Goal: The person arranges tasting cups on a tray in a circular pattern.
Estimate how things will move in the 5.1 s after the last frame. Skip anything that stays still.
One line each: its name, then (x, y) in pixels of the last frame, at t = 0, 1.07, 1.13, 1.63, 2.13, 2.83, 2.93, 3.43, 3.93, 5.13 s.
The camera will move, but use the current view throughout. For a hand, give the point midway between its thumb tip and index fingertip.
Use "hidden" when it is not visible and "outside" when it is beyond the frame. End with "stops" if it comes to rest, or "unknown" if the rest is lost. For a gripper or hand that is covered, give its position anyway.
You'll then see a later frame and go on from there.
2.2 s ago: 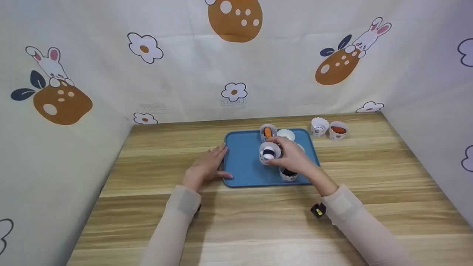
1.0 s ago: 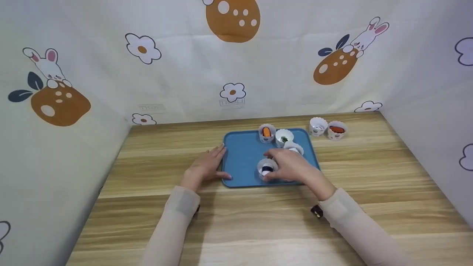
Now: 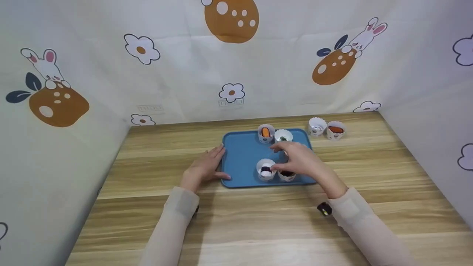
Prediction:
right hand: (267, 161) (289, 144) (291, 143) (302, 137) (315, 127) (329, 116) (331, 114) (337, 112) (339, 113) (335, 123)

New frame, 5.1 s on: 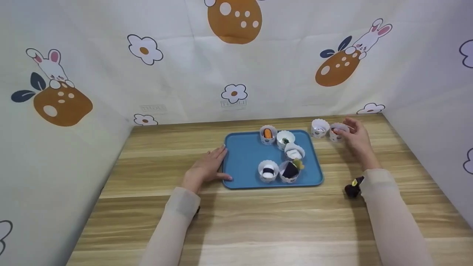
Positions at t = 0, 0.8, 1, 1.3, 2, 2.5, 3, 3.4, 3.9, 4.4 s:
right hand: (339, 125) (336, 130) (336, 130) (337, 131) (337, 130) (338, 130) (339, 129) (335, 129) (332, 127) (329, 127)

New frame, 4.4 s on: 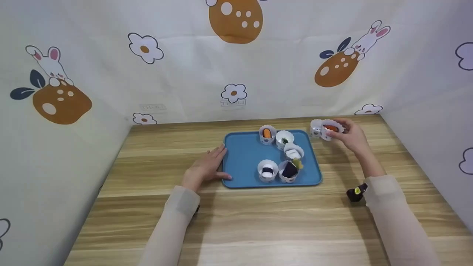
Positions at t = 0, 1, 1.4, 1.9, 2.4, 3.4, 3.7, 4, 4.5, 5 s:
paper cup with red roe sushi: (331, 130) (325, 134) (322, 133) (315, 133) (308, 135) (295, 138) (289, 138) (282, 137) (269, 143) (258, 147)
right hand: (328, 128) (322, 131) (318, 131) (311, 131) (305, 131) (290, 135) (285, 136) (279, 135) (265, 140) (253, 144)

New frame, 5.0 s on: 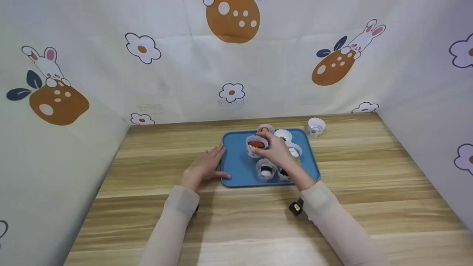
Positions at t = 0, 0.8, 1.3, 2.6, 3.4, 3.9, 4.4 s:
paper cup with red roe sushi: (256, 146) (251, 153) stops
right hand: (252, 143) (246, 151) (245, 154) (257, 139) (279, 128) (289, 119) (303, 111)

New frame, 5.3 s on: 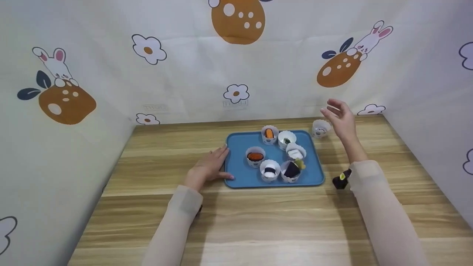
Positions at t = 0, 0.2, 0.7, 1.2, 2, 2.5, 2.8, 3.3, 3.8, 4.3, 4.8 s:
paper cup with white rice ball: (321, 129) (321, 129) (321, 129) (321, 129) (320, 129) (320, 129) (320, 129) (320, 128) (317, 127) (313, 126) (303, 128)
right hand: (323, 106) (324, 107) (324, 112) (323, 117) (319, 126) (318, 129) (318, 130) (318, 129) (315, 128) (311, 126) (301, 127)

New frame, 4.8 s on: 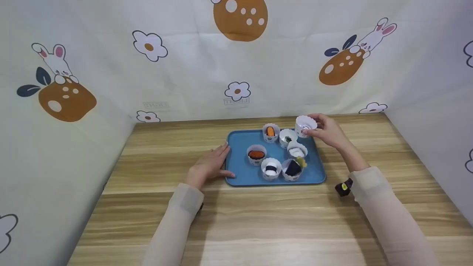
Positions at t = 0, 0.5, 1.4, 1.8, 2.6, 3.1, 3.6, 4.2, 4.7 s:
paper cup with white rice ball: (305, 126) (290, 130) (267, 129) (264, 132) (260, 138) (261, 139) stops
right hand: (303, 126) (286, 131) (264, 130) (261, 133) (257, 138) (259, 141) (260, 141) (272, 132) (287, 130)

